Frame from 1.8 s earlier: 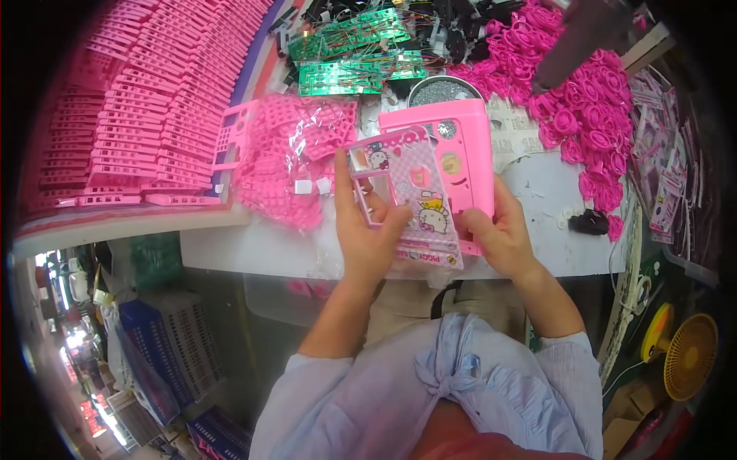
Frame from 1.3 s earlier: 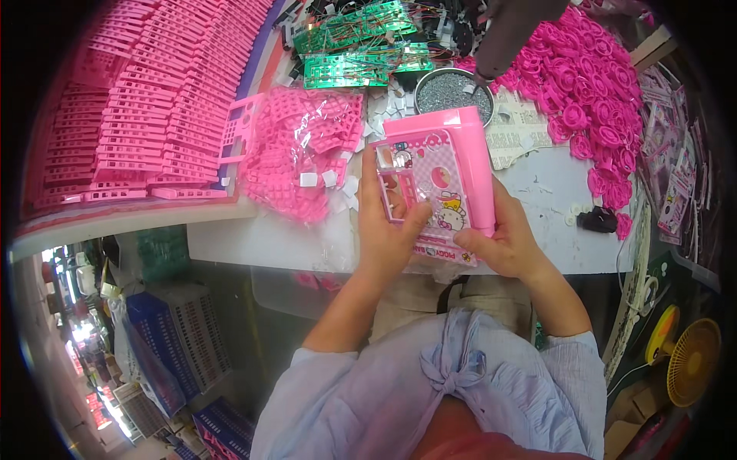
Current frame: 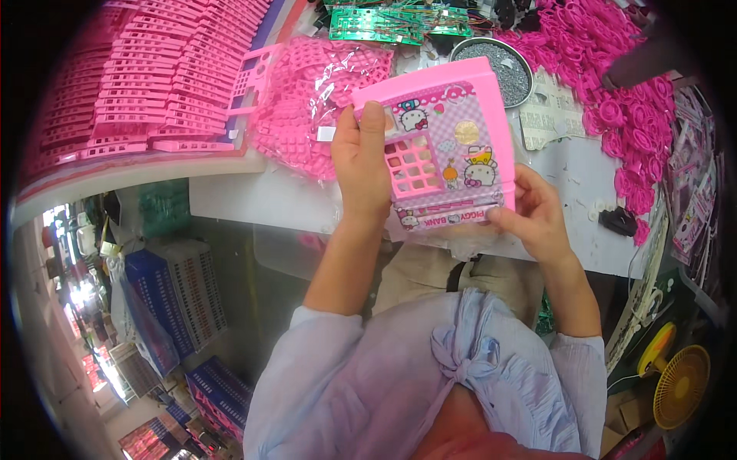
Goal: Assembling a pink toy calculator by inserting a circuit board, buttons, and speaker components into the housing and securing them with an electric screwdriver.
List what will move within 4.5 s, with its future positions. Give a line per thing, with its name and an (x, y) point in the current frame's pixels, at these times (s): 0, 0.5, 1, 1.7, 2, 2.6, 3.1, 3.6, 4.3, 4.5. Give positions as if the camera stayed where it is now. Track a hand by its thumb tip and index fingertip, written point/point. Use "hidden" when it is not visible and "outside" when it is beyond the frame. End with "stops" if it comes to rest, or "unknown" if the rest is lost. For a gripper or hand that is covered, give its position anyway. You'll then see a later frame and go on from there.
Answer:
pink plastic toy housing: (435, 147) (462, 137) (473, 141) (462, 171) stops
Hello Kitty printed faceplate: (438, 158) (457, 146) hidden hidden hidden hidden hidden hidden hidden hidden
small white plastic disc: hidden hidden hidden hidden hidden hidden hidden hidden (506, 191) (497, 173)
left hand: (363, 106)/(386, 102) (383, 119)/(404, 133) (405, 146)/(407, 123) (461, 204)/(474, 180) (457, 214)/(473, 189) (470, 209)/(484, 186) (460, 206)/(468, 192) (451, 212)/(462, 195) (498, 199)/(495, 200) (487, 196)/(485, 186)
right hand: (490, 218)/(485, 169) (480, 213)/(485, 169) (524, 155)/(515, 121) (498, 179)/(493, 143) (552, 143)/(554, 120) (571, 114)/(575, 102) (578, 135)/(580, 109) (601, 227)/(603, 215) (515, 190)/(516, 168) (503, 166)/(502, 160)

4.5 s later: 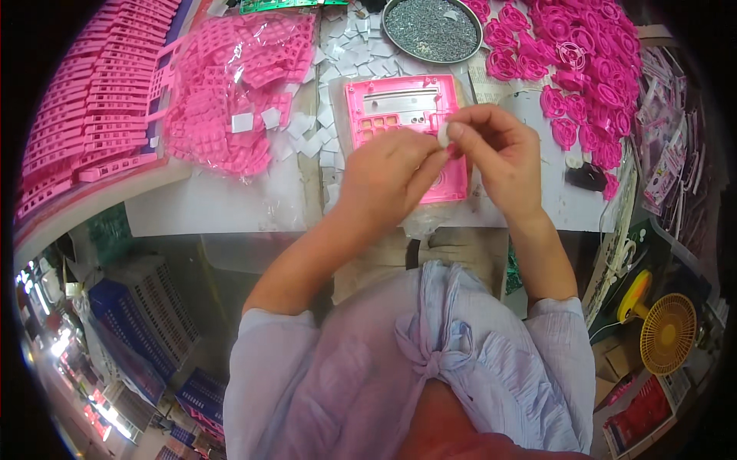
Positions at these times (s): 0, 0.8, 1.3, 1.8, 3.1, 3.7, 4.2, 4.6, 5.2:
small white plastic disc: (446, 135) hidden hidden (427, 152) hidden (429, 152) stops
gray electric screwdriver: hidden hidden hidden hidden hidden hidden (616, 137) (614, 188) (573, 140)
left hand: (439, 165)/(434, 153) (411, 184)/(416, 167) (414, 177)/(414, 160) (439, 31)/(429, 25) (410, 182)/(430, 160) (435, 26)/(428, 25) (445, 186)/(441, 177) (435, 186)/(437, 177) (428, 180)/(426, 165)
right hand: (455, 129)/(452, 121) (445, 143)/(442, 124) (440, 143)/(442, 130) (449, 154)/(456, 145) (511, 140)/(515, 127) unknown

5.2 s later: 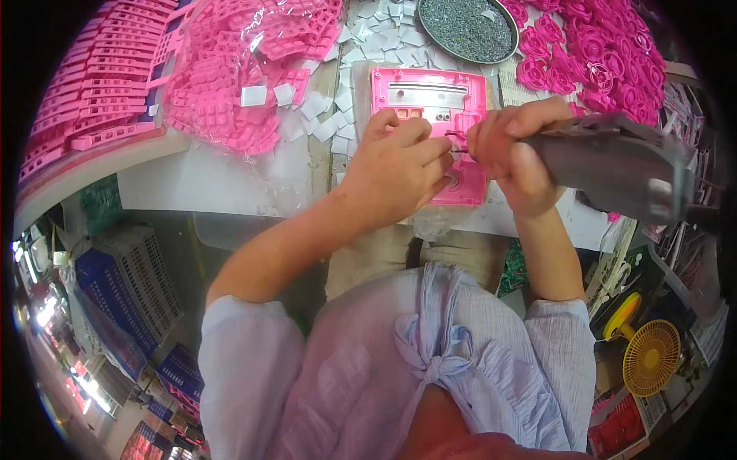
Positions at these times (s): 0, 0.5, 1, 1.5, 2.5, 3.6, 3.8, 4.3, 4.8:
gray electric screwdriver: (599, 164) (644, 96) (664, 93) hidden hidden hidden hidden hidden hidden
pink button keypad: hidden hidden hidden (401, 120) (389, 133) (409, 133) stops
brown circuit board with wires: hidden hidden hidden hidden hidden outside (387, 87) (318, 115) (329, 101)
small brown wired board: hidden hidden hidden hidden hidden (479, 132) (448, 151) (399, 183) (396, 186)
left hand: (443, 180)/(444, 164) (414, 132)/(415, 118) (311, 25)/(305, 23) (360, 107)/(380, 120) (327, 171)/(330, 159) outside (376, 106)/(381, 61) (312, 140)/(330, 104) (292, 103)/(358, 91)
right hand: (498, 150)/(505, 125) (601, 86)/(571, 40) (622, 72)/(653, 66) (495, 156)/(510, 125) (418, 175)/(406, 118) (508, 110)/(451, 68) (460, 61)/(432, 67) (510, 84)/(473, 89) (492, 121)/(494, 90)

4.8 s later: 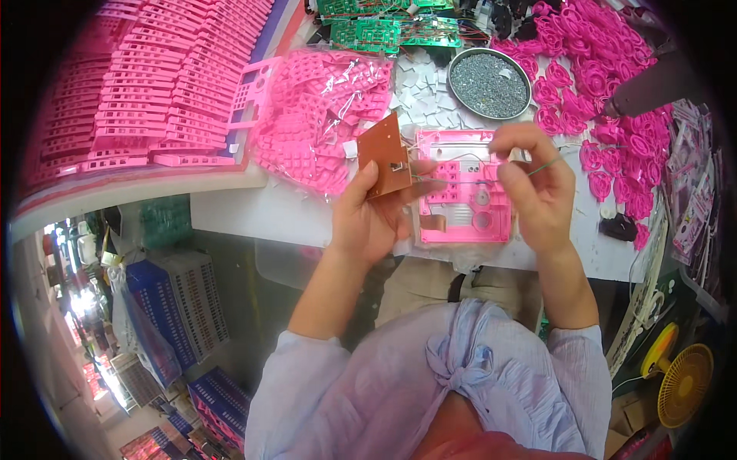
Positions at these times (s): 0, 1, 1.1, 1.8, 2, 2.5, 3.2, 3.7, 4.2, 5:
gray electric screwdriver: (654, 86) (654, 86) (654, 86) (654, 86) (654, 86) (654, 86) (654, 86) (638, 75) (604, 69) (556, 237)
brown circuit board with wires: (383, 158) (423, 212) (421, 211) (452, 261) (466, 213) (450, 181) (443, 180) stops
small brown wired board: (433, 223) hidden hidden hidden hidden hidden hidden (444, 234) (444, 234) hidden
left hand: (356, 158)/(404, 151) (410, 209)/(431, 202) (408, 209)/(430, 201) (444, 277)/(464, 257) (444, 270)/(456, 241) (409, 245)/(405, 213) (444, 237)/(439, 203) (504, 86)/(500, 81) (494, 79)/(485, 78) (475, 262)/(457, 244)
right hand: (497, 167)/(496, 143) (485, 243)/(470, 141) (483, 252)/(466, 158) (472, 283)/(451, 237) (472, 217)/(462, 200) (453, 174)/(451, 152) (526, 183)/(521, 152) (601, 63)/(589, 48) (564, 65)/(558, 47) (551, 287)/(564, 218)

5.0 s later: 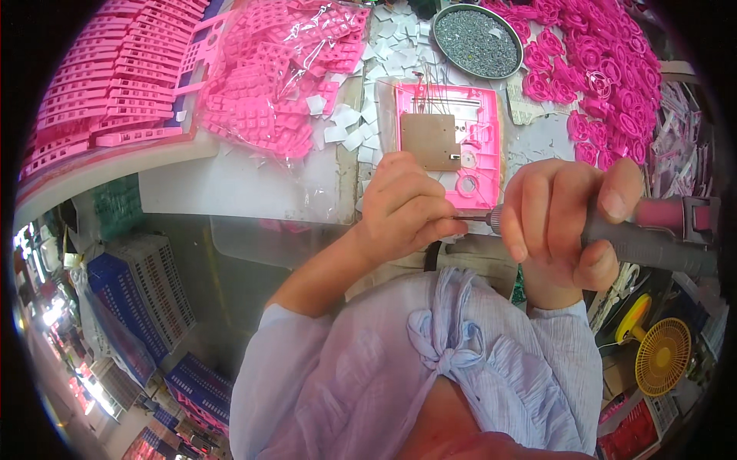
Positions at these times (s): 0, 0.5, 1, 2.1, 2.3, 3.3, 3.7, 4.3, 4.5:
gray electric screwdriver: (633, 232) (628, 140) (606, 125) (559, 110) (566, 103) (616, 143) (632, 154) (552, 141) (545, 162)
left hand: (466, 232)/(448, 212) (427, 181)/(401, 178) (451, 161)/(431, 157) (436, 178)/(424, 173) (432, 176)/(422, 173) (450, 160)/(450, 155) (471, 146)/(471, 130) (469, 28)/(465, 31) (451, 28)/(449, 33)
right hand: (592, 276)/(619, 203) (542, 130)/(550, 83) (534, 121)/(532, 64) (449, 108)/(460, 97) (454, 101)/(465, 85) (532, 140)/(522, 71) (561, 144)/(560, 92) (444, 152)/(448, 120) (426, 158)/(437, 142)

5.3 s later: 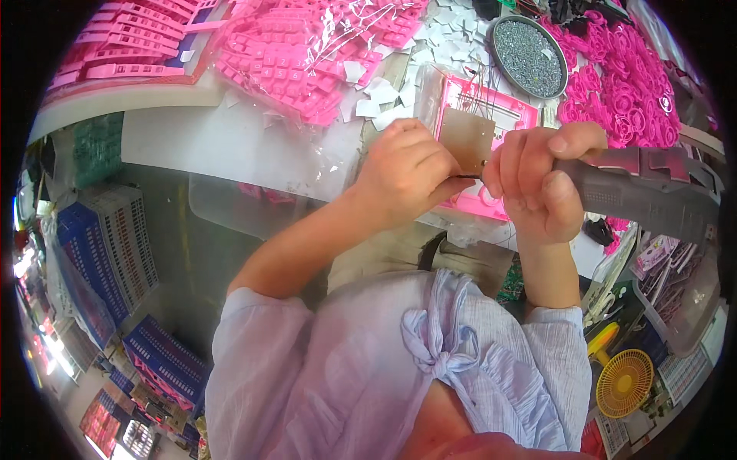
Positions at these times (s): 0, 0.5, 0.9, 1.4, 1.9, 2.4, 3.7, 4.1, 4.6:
gray electric screwdriver: (628, 190) (605, 110) (575, 84) (675, 132) stops
left hand: (464, 184)/(448, 173) (448, 202)/(440, 167) (448, 207)/(454, 200) (448, 178)/(454, 171) (441, 169)/(448, 138) (447, 171)/(445, 162) stops
right hand: (557, 186)/(557, 129) (488, 86)/(504, 69) (465, 83)/(477, 67) (474, 163)/(466, 126) (479, 161)/(476, 133) (479, 167)/(480, 148) (478, 167)/(477, 164) (475, 171)/(477, 162) (467, 181)/(472, 169)

